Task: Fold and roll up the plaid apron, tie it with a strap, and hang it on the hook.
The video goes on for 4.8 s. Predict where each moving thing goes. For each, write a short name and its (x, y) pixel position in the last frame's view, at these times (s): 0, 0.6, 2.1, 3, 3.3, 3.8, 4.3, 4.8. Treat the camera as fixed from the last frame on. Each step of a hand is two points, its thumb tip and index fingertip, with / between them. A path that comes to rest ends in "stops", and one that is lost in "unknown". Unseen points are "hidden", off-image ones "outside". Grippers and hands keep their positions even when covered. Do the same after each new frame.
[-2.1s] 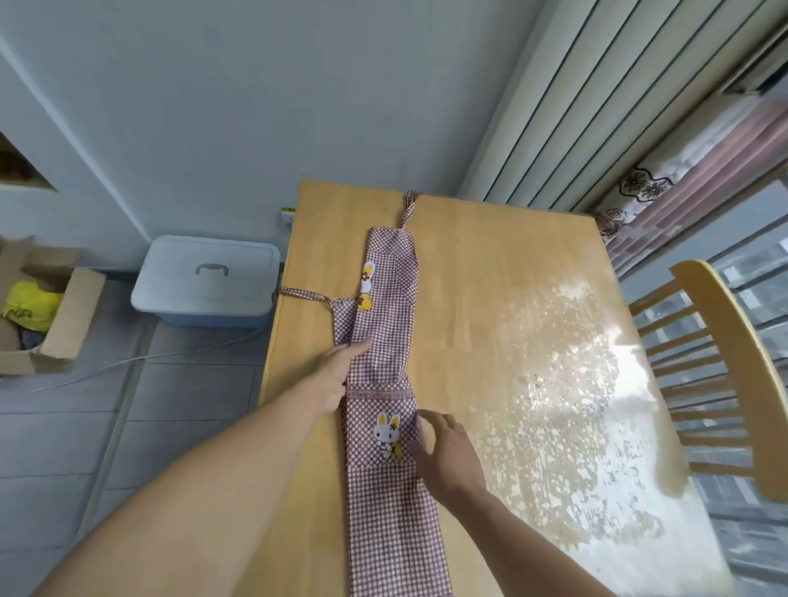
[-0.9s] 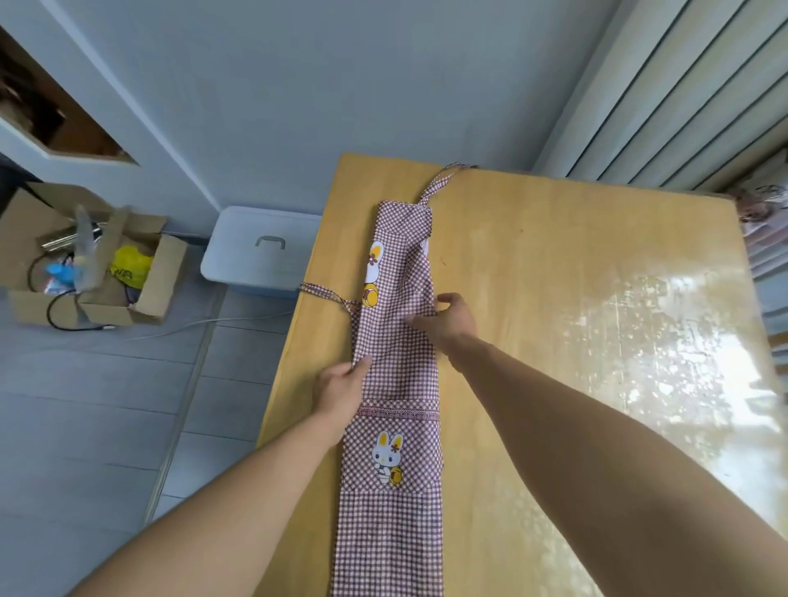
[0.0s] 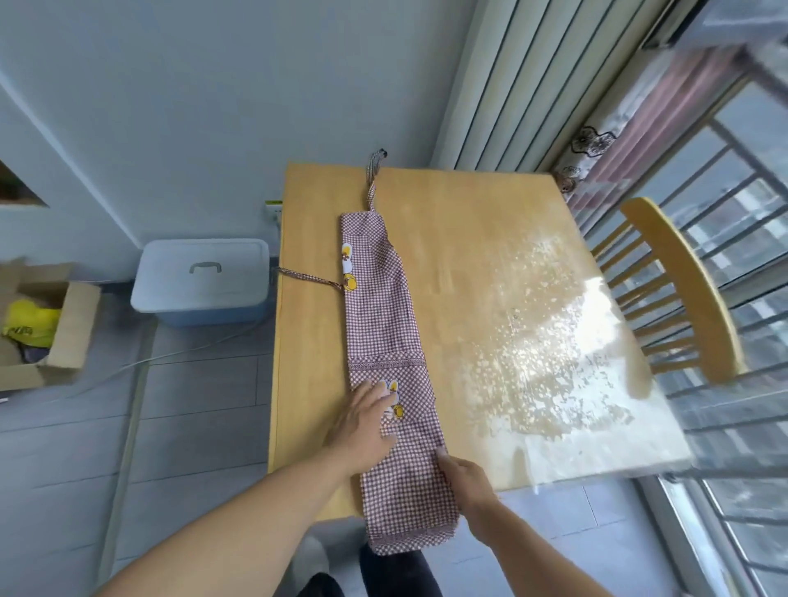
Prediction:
red and white plaid apron: (390, 375) (389, 370) (391, 324) (394, 332) (390, 362) (399, 354) (397, 350) (400, 343)
left hand: (398, 429)/(394, 387) (389, 462)/(402, 455) (365, 288)/(347, 277) (367, 409)/(391, 384) (365, 402)/(367, 413) (378, 344)/(372, 360) (367, 358)/(358, 357) (377, 385)/(377, 334)
right hand: (433, 453)/(423, 470) (422, 412)/(397, 431) (413, 310)/(421, 302) (413, 394)/(396, 387) (401, 433)/(402, 433) (422, 355)/(418, 364) (426, 340)/(431, 348) (379, 408)/(390, 366)

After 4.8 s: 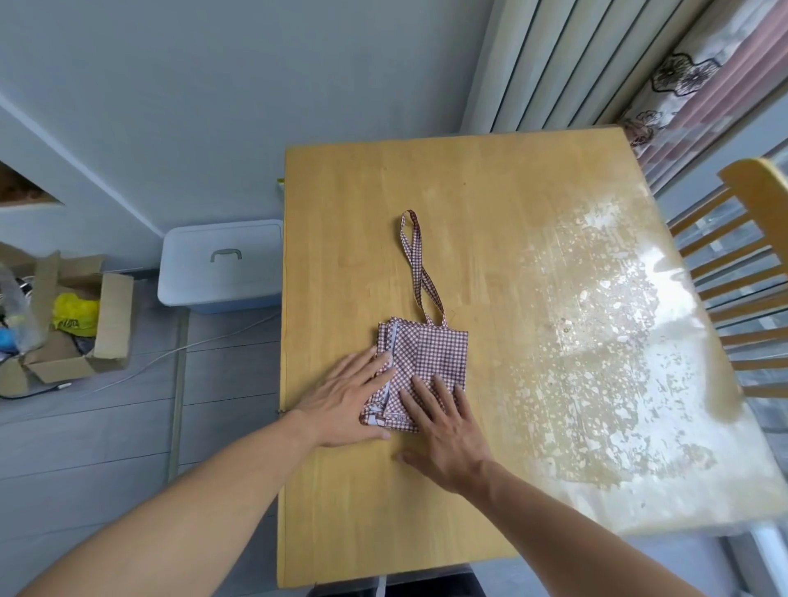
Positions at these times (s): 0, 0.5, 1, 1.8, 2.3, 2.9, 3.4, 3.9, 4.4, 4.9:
red and white plaid apron: (421, 372) (420, 371) (415, 386) (404, 393) (406, 395) (421, 403) (432, 396) (431, 368) (425, 359) (505, 304)
left hand: (393, 428)/(393, 361) (388, 386)/(396, 344) (402, 375)/(390, 393) (374, 375)/(369, 392) (382, 377)/(370, 368) (401, 408)/(385, 400) (424, 375)/(421, 377) (407, 342)/(411, 334) (420, 327)/(408, 335) (507, 322)/(504, 302)
right hand: (397, 451)/(410, 394) (424, 435)/(413, 398) (439, 380)/(448, 391) (443, 374)/(447, 382) (429, 392)/(450, 393) (424, 390)/(434, 396) (434, 387)/(434, 383) (440, 389)/(437, 380) (438, 352)/(464, 359) (521, 318)/(526, 278)

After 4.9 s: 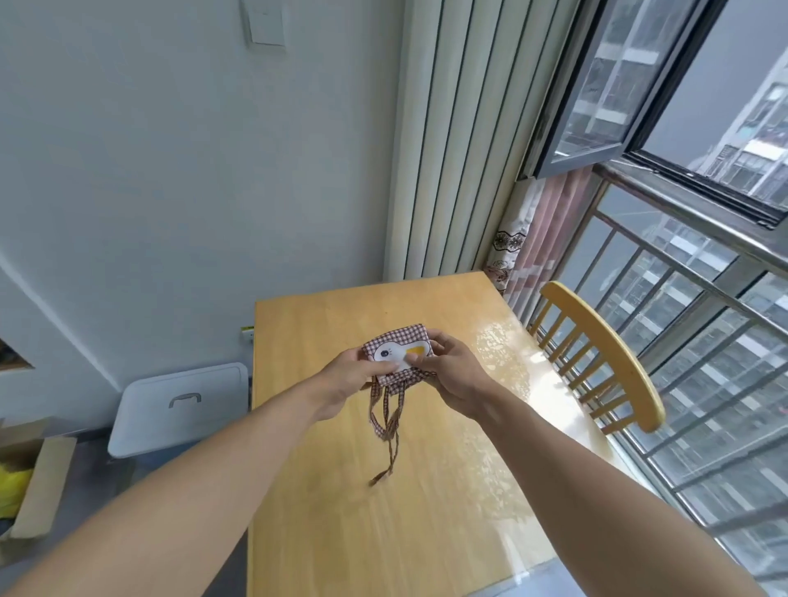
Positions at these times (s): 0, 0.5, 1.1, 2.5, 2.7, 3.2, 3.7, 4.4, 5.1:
red and white plaid apron: (399, 357) (434, 359) (421, 339) (442, 326) (437, 324) (446, 373) (441, 390) (440, 350) (409, 432)
left hand: (401, 365)/(400, 358) (441, 373)/(438, 358) (416, 334)/(411, 332) (435, 318)/(429, 306) (429, 316)/(419, 303) (436, 371)/(452, 354) (431, 385)/(441, 368) (427, 364)/(423, 344) (401, 428)/(408, 422)
right hand: (407, 362)/(408, 343) (445, 353)/(454, 340) (438, 375)/(437, 387) (414, 378)/(430, 374) (419, 370)/(424, 382) (466, 386)/(492, 392) (445, 349)/(468, 369) (454, 374)/(445, 378) (417, 419)/(408, 415)

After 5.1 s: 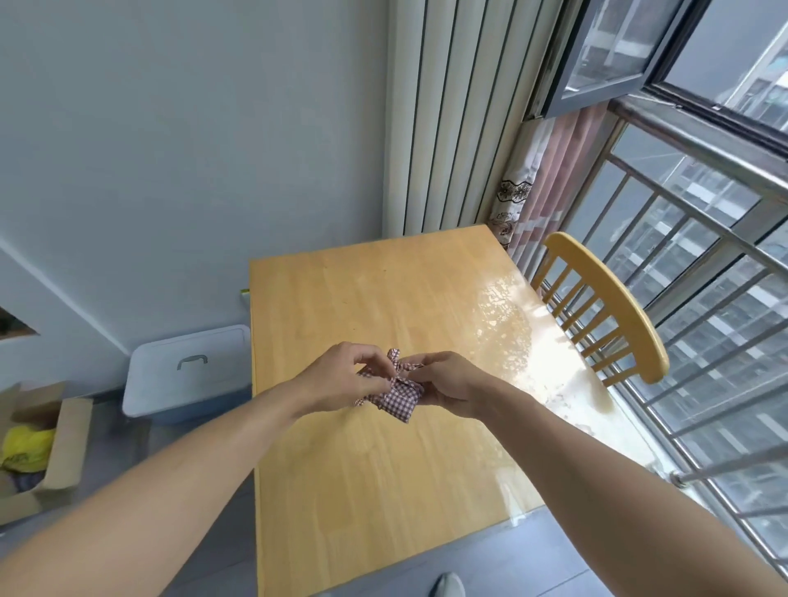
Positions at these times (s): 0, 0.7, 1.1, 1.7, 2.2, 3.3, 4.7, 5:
red and white plaid apron: (395, 390) (387, 406) (392, 417) (382, 462) (383, 465) (388, 470) (382, 467) (383, 464)
left hand: (386, 386)/(393, 380) (386, 394)/(380, 384) (396, 362)/(395, 362) (370, 450)/(349, 434) (369, 455)/(363, 454) (393, 465)/(397, 479) (371, 458)/(374, 461) (372, 462)/(376, 463)
right hand: (404, 377)/(396, 374) (392, 405)/(395, 393) (406, 429)/(408, 419) (395, 468)/(401, 464) (401, 468)/(403, 467) (404, 471)/(401, 466) (381, 464)/(396, 464) (389, 446)/(407, 465)

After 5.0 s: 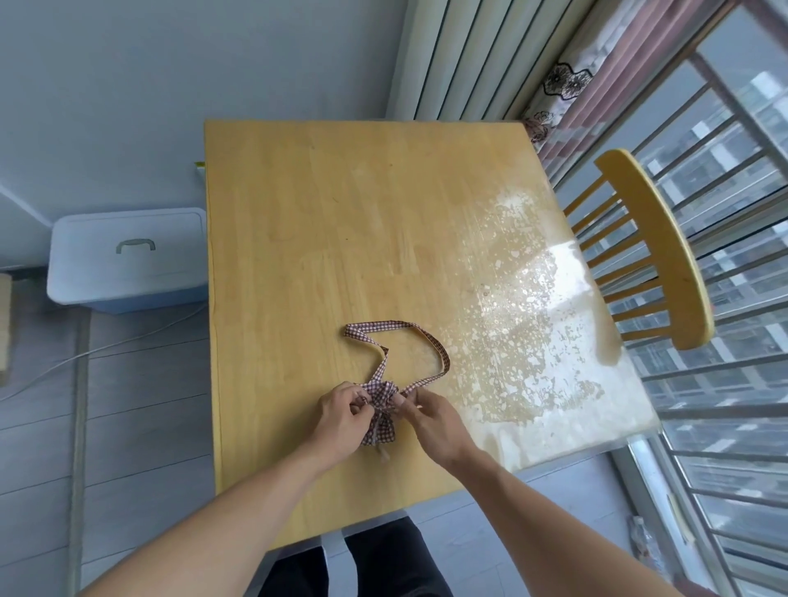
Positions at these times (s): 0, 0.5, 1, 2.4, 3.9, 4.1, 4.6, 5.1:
left hand: (364, 405)/(368, 406) (359, 396)/(355, 409) (381, 398)/(379, 412) (386, 396)/(383, 407) (374, 403)/(376, 403) (366, 427)/(380, 411) (377, 419)/(381, 414) (369, 419)/(374, 417)
right hand: (390, 396)/(410, 419) (423, 416)/(411, 416) (405, 417)/(408, 419) (385, 414)/(381, 413) (386, 418)/(381, 417) (390, 417)/(386, 420) (391, 420)/(387, 419) (386, 415)/(382, 417)

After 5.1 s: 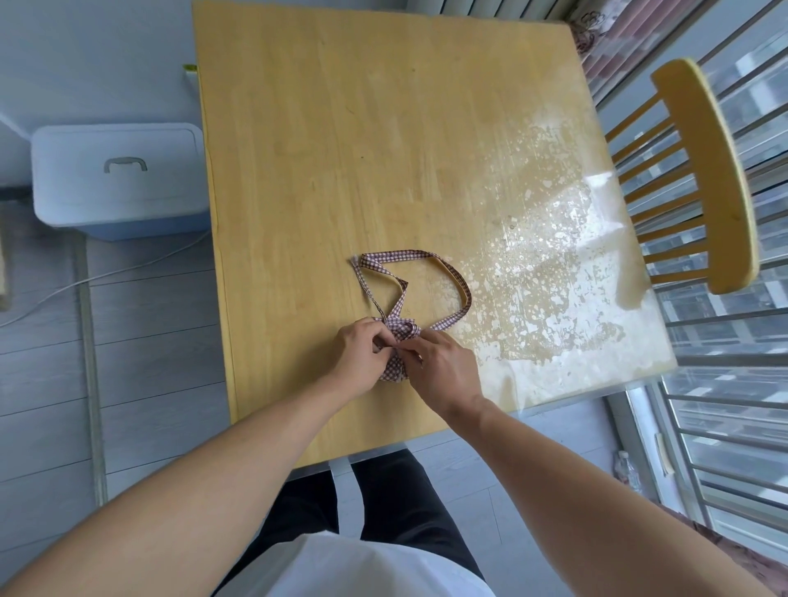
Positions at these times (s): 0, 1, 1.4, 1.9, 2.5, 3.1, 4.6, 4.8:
red and white plaid apron: (395, 351) (392, 351) (388, 350) (387, 351) (405, 365) (719, 580) hidden hidden
left hand: (386, 352)/(392, 350) (372, 362)/(365, 370) (345, 346)/(352, 350) (360, 343)/(358, 345) (400, 366)/(398, 351) (713, 585)/(726, 551) unknown
right hand: (405, 347)/(401, 349) (416, 352)/(407, 350) (425, 348)/(416, 354) (407, 362)/(412, 362) (418, 356)/(408, 354) outside unknown

